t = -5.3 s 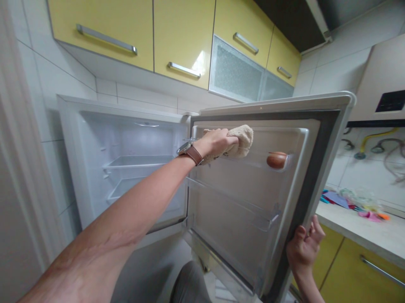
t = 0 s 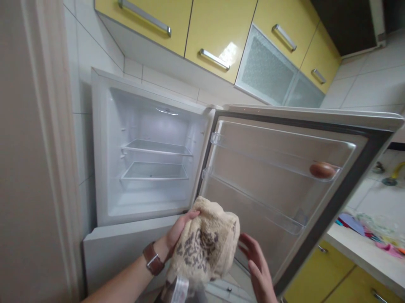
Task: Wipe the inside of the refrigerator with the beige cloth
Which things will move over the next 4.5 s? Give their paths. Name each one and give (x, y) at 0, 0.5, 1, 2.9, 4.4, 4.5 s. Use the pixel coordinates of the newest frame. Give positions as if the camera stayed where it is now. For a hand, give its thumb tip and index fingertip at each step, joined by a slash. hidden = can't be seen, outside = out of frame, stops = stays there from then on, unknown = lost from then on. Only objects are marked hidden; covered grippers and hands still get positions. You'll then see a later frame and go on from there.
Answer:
beige patterned cloth: (204, 246) (227, 254) hidden (382, 182) (291, 276) (268, 260)
left hand: (202, 214)/(214, 224) (219, 229)/(230, 231) (209, 250)/(213, 237) (215, 238)/(214, 238) stops
right hand: (253, 261)/(247, 242) (231, 262)/(232, 246) unknown

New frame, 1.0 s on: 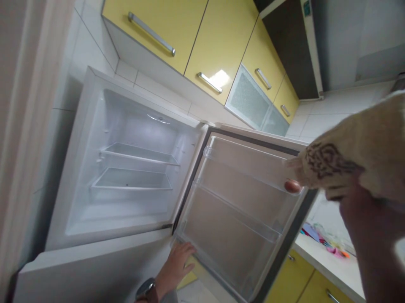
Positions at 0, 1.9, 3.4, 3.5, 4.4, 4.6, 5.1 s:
beige patterned cloth: hidden (329, 196) (271, 284) (251, 271) (225, 260) (226, 254) (214, 248)
left hand: (193, 268)/(198, 253) (199, 254)/(199, 254) stops

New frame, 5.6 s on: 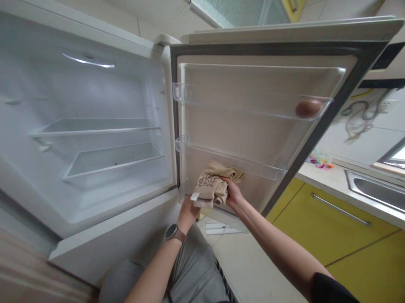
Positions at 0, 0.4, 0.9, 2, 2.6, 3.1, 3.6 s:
beige patterned cloth: (214, 185) (194, 174) (240, 191) (269, 191) (237, 182) (207, 170) (221, 189)
left hand: (200, 204)/(203, 203) (201, 204)/(202, 206) (201, 204)/(203, 207) (208, 201)/(208, 204) stops
right hand: (220, 179)/(219, 177) (197, 169)/(197, 168) (241, 184)/(237, 179) (282, 192)/(285, 189) (237, 185)/(228, 178) (203, 170)/(198, 165) (216, 194)/(210, 193)

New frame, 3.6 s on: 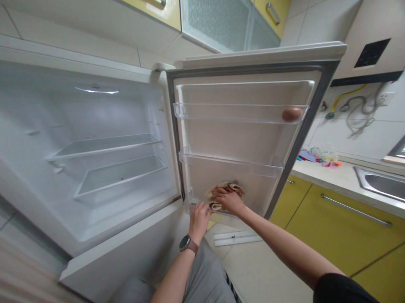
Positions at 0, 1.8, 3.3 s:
beige patterned cloth: (224, 196) (295, 185) (276, 213)
right hand: (219, 202)/(213, 201) (283, 189)/(287, 179) (270, 213)/(269, 208)

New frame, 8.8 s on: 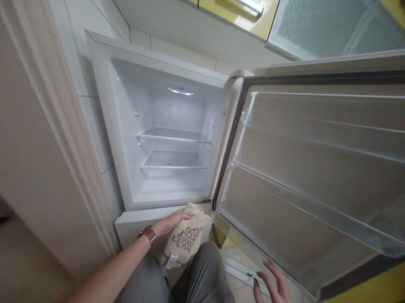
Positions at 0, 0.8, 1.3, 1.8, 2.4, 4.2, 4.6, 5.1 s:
beige patterned cloth: (187, 236) (184, 199) (174, 179) (175, 191) (187, 189) (191, 178) (185, 187) (181, 188)
left hand: (193, 219)/(196, 216) (154, 202)/(154, 201) (153, 189)/(155, 187) (158, 193)/(157, 186) stops
right hand: (256, 277)/(256, 273) (182, 201)/(182, 197) (176, 181)/(173, 180) (164, 194)/(167, 186) (183, 198)/(182, 186) (181, 179)/(185, 175) (176, 188)/(180, 183) (173, 194)/(175, 184)

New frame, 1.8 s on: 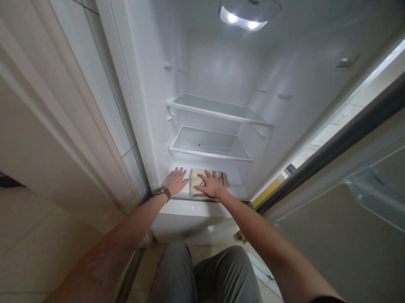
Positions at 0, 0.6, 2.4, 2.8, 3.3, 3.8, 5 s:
beige patterned cloth: (208, 183) (220, 182) (224, 166) (217, 177) (213, 179) (213, 176) (213, 172)
right hand: (195, 185)/(198, 174) (216, 193)/(215, 176) (213, 166)/(217, 161) (208, 178)/(211, 171) (204, 185)/(206, 172) (204, 181)/(206, 170) (202, 175)/(205, 165)

